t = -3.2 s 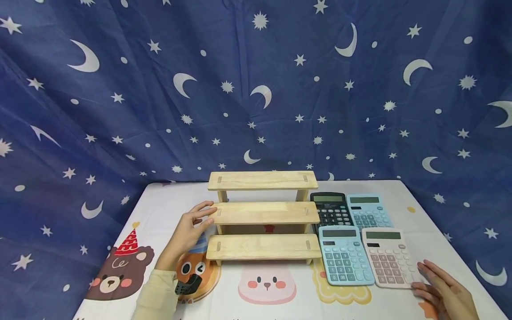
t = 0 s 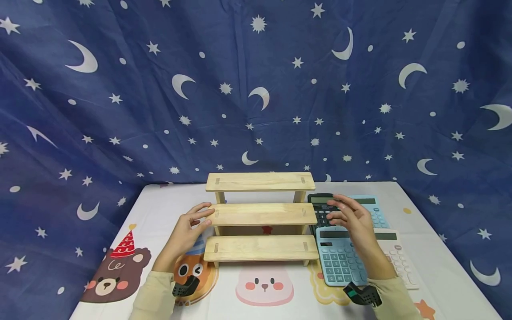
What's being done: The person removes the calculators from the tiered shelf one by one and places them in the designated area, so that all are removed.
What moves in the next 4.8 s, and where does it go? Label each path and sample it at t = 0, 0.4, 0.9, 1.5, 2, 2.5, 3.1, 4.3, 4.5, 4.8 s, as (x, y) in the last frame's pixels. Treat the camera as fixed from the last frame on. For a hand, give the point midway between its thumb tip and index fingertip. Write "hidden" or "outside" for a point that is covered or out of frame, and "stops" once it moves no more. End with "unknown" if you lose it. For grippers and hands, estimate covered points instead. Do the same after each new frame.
left hand: (213, 214) (213, 214) (213, 215) (213, 215) (211, 213) (212, 211) (221, 215) (232, 222) stops
right hand: (335, 199) (328, 197) (319, 197) (316, 198) (314, 199) (311, 200) (303, 204) (287, 217) stops

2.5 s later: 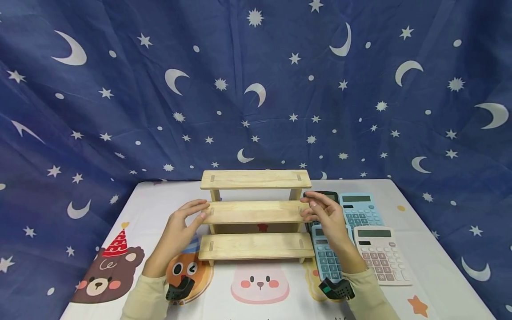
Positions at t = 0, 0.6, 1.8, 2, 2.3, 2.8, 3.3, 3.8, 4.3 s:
left hand: (207, 209) (216, 213) (227, 220) (228, 223) stops
right hand: (307, 198) (299, 202) (283, 214) (282, 215) (280, 214) (278, 215) (277, 219) (277, 222) unknown

